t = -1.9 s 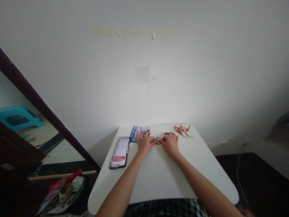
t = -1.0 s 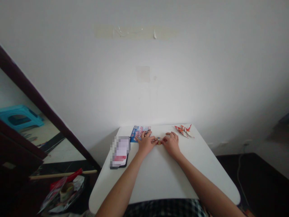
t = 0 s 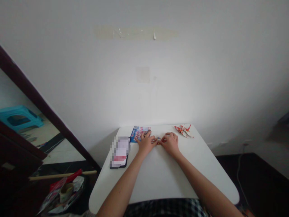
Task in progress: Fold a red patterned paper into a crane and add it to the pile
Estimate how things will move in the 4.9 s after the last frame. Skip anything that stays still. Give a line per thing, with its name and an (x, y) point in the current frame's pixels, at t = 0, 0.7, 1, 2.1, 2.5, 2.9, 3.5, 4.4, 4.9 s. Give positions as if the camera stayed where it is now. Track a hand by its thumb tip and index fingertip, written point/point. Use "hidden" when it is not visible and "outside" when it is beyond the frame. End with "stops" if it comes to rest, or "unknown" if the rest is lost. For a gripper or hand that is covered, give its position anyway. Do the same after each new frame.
left hand: (157, 141)/(156, 141) (155, 142)/(156, 141) (154, 143)/(155, 141) (155, 143)/(156, 140) (155, 143)/(155, 139) (155, 143)/(155, 139) (155, 141)/(155, 134) (156, 142)/(156, 142) (157, 143)/(156, 141)

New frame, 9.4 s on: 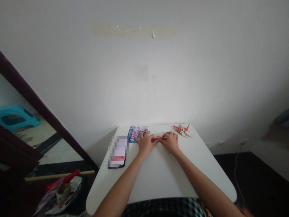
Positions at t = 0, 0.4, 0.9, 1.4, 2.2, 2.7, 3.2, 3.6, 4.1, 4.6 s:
right hand: (160, 140)/(162, 139) (162, 140)/(161, 138) (163, 140)/(160, 138) (160, 140)/(161, 139) (163, 141)/(160, 138) (163, 140)/(161, 138) (163, 139)/(162, 139) (165, 141)/(160, 140) (165, 141)/(158, 138) (163, 140)/(158, 140)

